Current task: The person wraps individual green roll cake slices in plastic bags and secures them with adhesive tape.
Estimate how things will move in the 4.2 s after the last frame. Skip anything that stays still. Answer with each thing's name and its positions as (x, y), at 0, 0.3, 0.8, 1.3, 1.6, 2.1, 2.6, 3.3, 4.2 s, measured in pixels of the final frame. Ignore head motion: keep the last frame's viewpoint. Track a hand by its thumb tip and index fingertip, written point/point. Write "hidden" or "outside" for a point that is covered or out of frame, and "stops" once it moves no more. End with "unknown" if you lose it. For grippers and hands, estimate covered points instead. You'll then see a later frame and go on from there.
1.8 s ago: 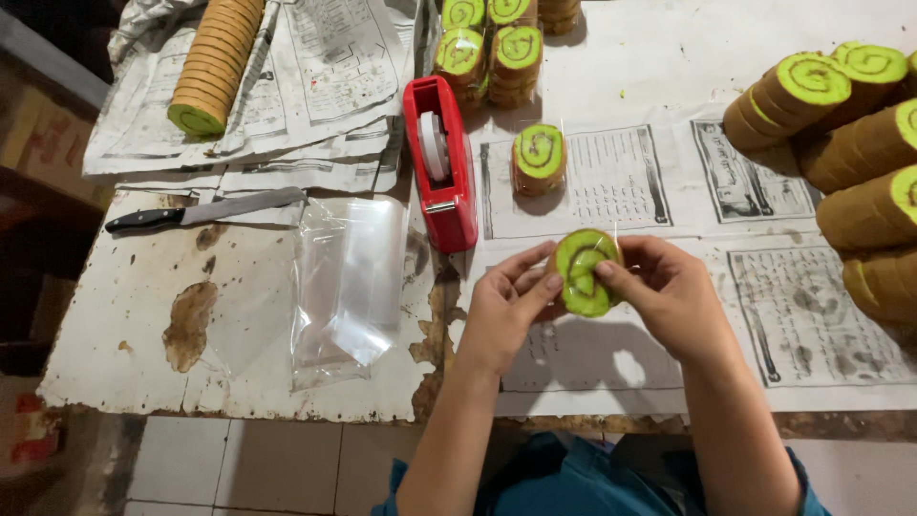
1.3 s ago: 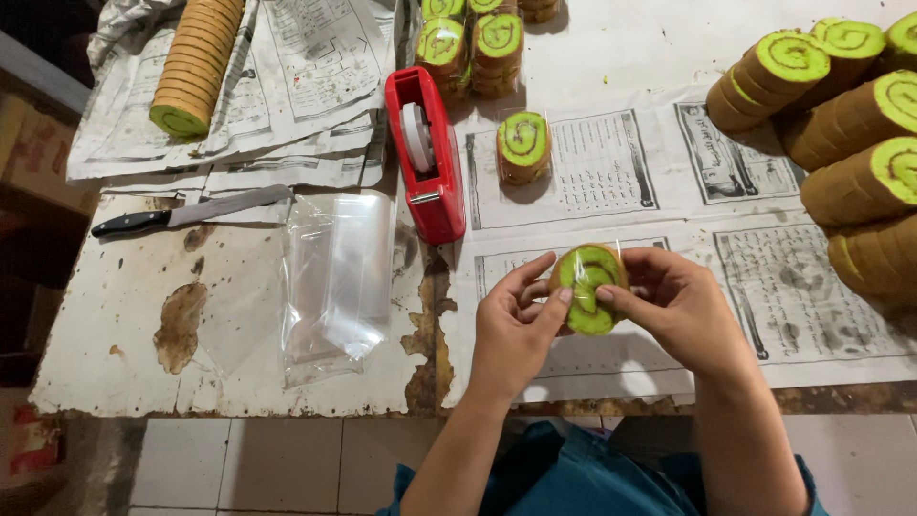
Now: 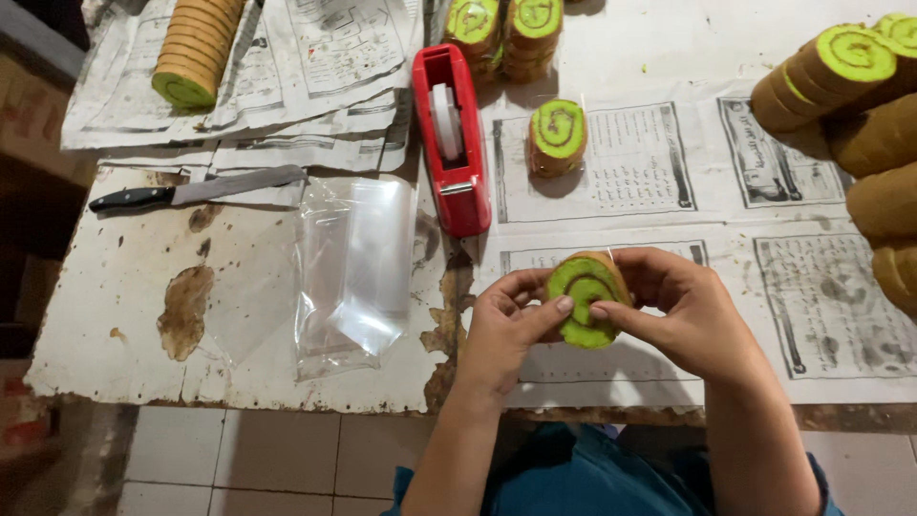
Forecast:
green roll cake slice in clear plastic: (586, 298) (542, 300) (425, 297) (403, 290) (415, 282) (466, 288) (503, 281) (517, 294) (561, 114)
left hand: (569, 302)/(560, 277) (529, 299)/(515, 283) (400, 300)/(393, 290) (377, 298)/(366, 290) (390, 294)/(378, 282) (450, 298)/(429, 287) (500, 299)/(475, 281) (504, 303)/(484, 276) (478, 281)/(486, 260)
right hand: (594, 317)/(596, 265) (544, 316)/(542, 261) (452, 172)/(468, 173) (465, 192)/(478, 199) (475, 194)/(482, 205) (526, 272)/(525, 277) (516, 320)/(519, 325) (514, 330)/(564, 297) (559, 115)/(581, 137)

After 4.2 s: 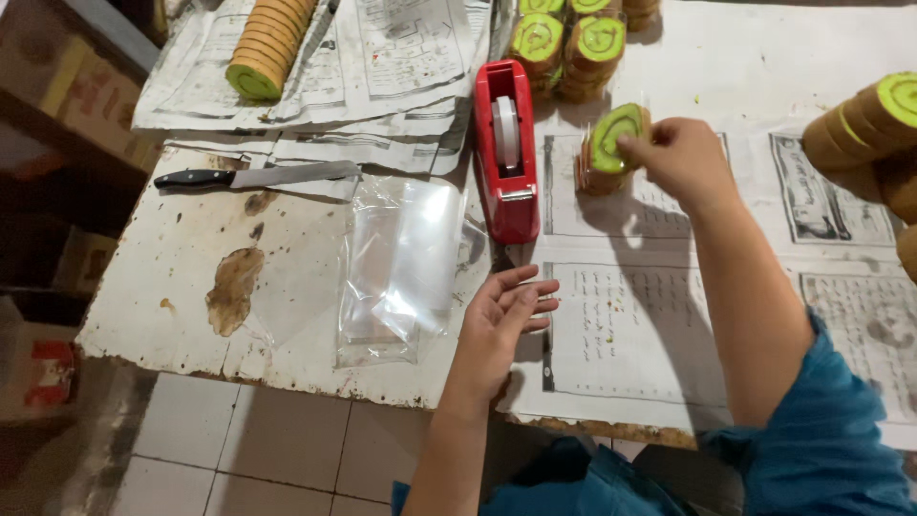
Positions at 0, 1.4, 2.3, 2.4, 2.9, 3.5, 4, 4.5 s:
clear plastic bag: hidden (404, 254) (655, 306) (667, 305) (727, 314) (730, 302) (732, 283) (731, 289)
left hand: (532, 289)/(538, 270) (438, 299)/(436, 299) (634, 324)/(635, 302) (637, 323)/(645, 295) (702, 311)/(734, 293) (702, 286)/(727, 282) (696, 281)/(720, 274) (698, 282)/(723, 275)
right hand: (619, 138)/(637, 161) (613, 282)/(614, 277) (704, 292)/(701, 286) (715, 293)/(712, 288) (803, 319)/(811, 315) outside outside outside

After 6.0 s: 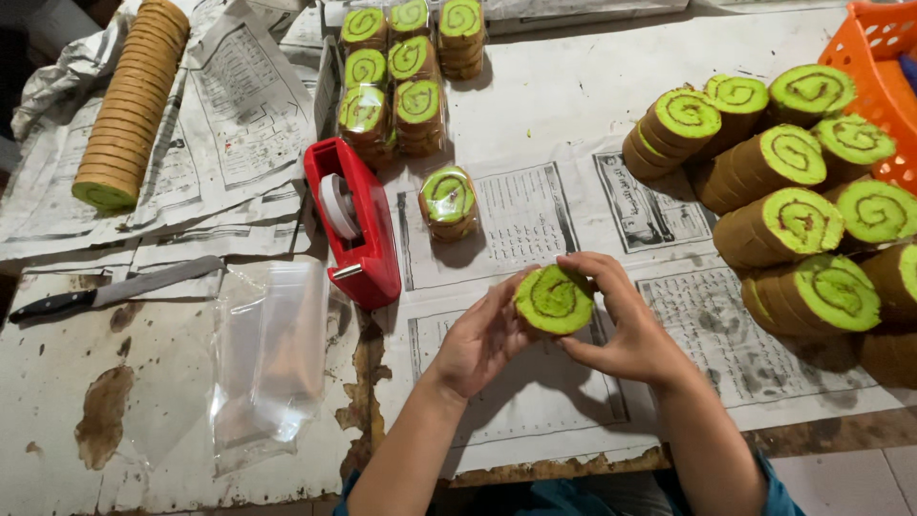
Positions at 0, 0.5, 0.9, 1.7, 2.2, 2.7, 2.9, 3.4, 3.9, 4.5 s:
green roll cake slice: (553, 298) (540, 300) (536, 304) (528, 301) (533, 306) (537, 301) (534, 305) (522, 300) (532, 311) (535, 309)
left hand: (495, 287)/(533, 267) (521, 294)/(535, 285) (533, 296)/(534, 293) (528, 289)/(525, 285) (536, 297)/(532, 291) (536, 295)/(537, 295) (534, 294)/(535, 295) (522, 288)/(521, 291) (538, 305)/(530, 299) (542, 315)/(532, 301)
right hand: (560, 343)/(560, 260) (546, 342)/(552, 250) (543, 346)/(559, 244) (537, 353)/(544, 268) (535, 346)/(539, 276) (543, 339)/(547, 268) (539, 345)/(541, 275) (579, 293)/(590, 246) (570, 306)/(582, 331) (552, 323)/(568, 340)

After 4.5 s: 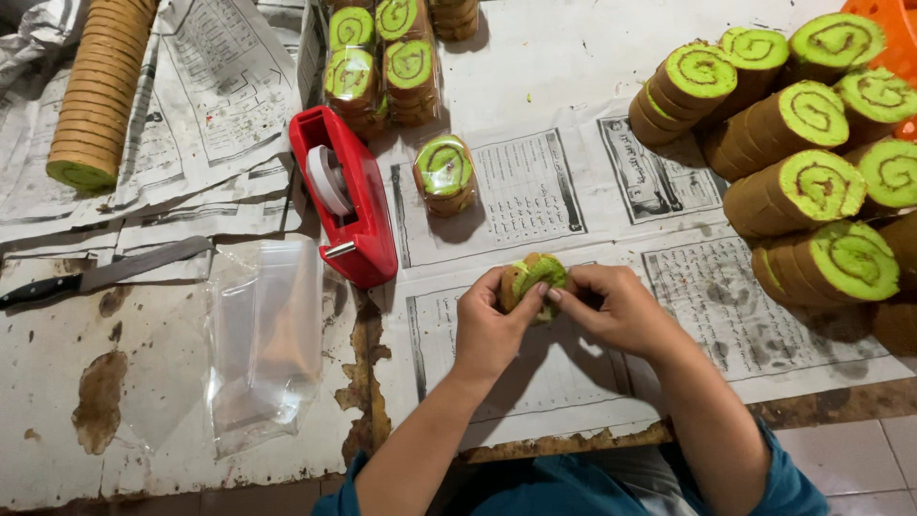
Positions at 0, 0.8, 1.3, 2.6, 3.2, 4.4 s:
left hand: (543, 290)/(532, 275) (554, 282)/(544, 273) (535, 269)/(531, 268) (557, 292)/(543, 280) (563, 296)/(549, 277) (551, 288)/(536, 273)
right hand: (554, 298)/(571, 315) (558, 298)/(560, 269) (590, 266)/(564, 261) (549, 283)/(563, 282) (548, 283)/(563, 281) (562, 295)/(561, 243)

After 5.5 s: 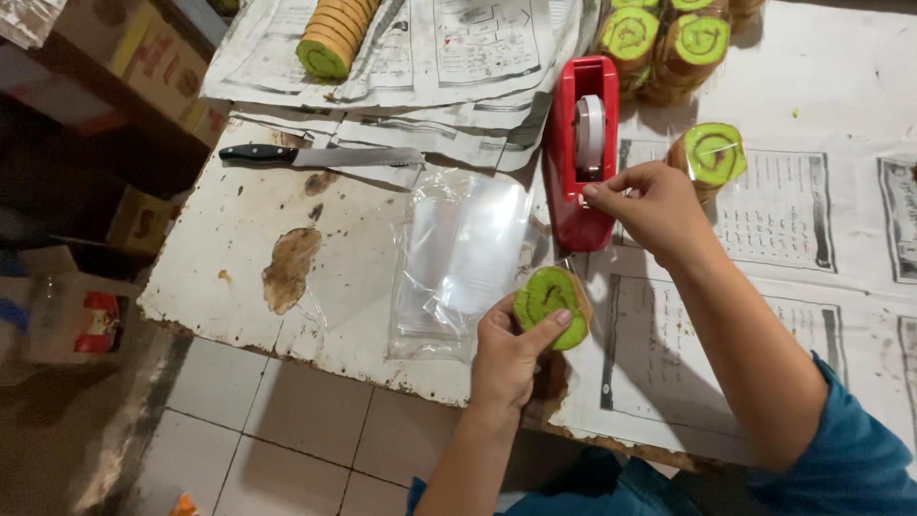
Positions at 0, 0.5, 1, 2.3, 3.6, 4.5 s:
green roll cake slice: (553, 307) (551, 307) (563, 311) (656, 345) (671, 337) (687, 357)
clear plastic bag: (555, 304) (554, 304) (566, 308) (656, 344) (674, 336) (688, 355)
left hand: (573, 313)/(551, 295) (569, 315)/(548, 296) (586, 321)/(562, 300) (679, 364)/(663, 334) (692, 356)/(672, 322) (712, 390)/(685, 318)
right hand: (581, 186)/(592, 191) (592, 205)/(600, 216) (610, 232)/(617, 236) (683, 341)/(706, 355) (708, 359)/(699, 348) (709, 388)/(712, 344)

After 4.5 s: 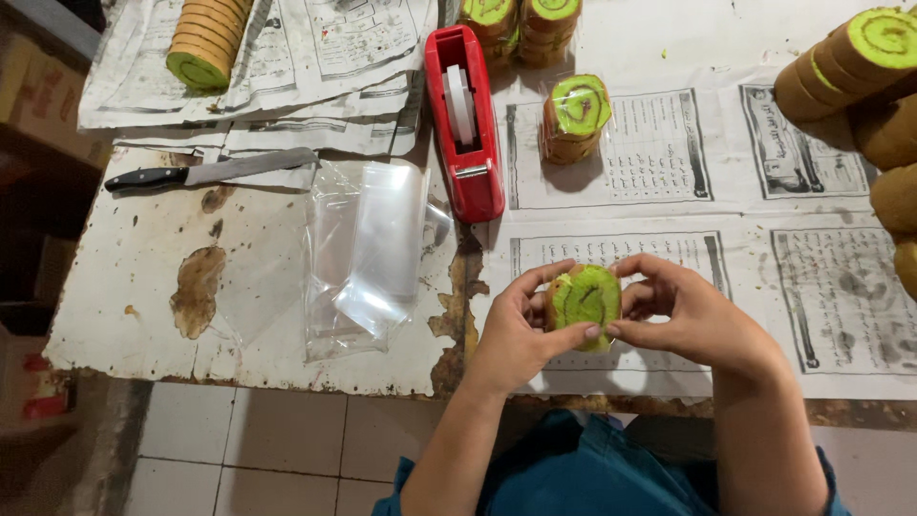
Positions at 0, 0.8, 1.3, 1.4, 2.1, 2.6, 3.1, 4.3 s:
green roll cake slice: (583, 305) (460, 286) (435, 286) (431, 286) (458, 290) (494, 289) (502, 285) (543, 281)
clear plastic bag: (583, 304) (461, 285) (437, 284) (432, 284) (458, 290) (494, 289) (502, 285) (543, 281)
left hand: (597, 332)/(576, 268) (479, 309)/(448, 258) (460, 313)/(421, 261) (455, 309)/(417, 259) (478, 320)/(435, 257) (518, 318)/(474, 249) (531, 311)/(476, 253) (535, 285)/(523, 248)
right hand: (609, 331)/(609, 289) (491, 163)/(501, 150) (473, 144)/(482, 146) (469, 168)/(485, 179) (513, 223)/(527, 230) (520, 321)/(529, 318) (524, 300)/(537, 287) (562, 286)/(561, 282)

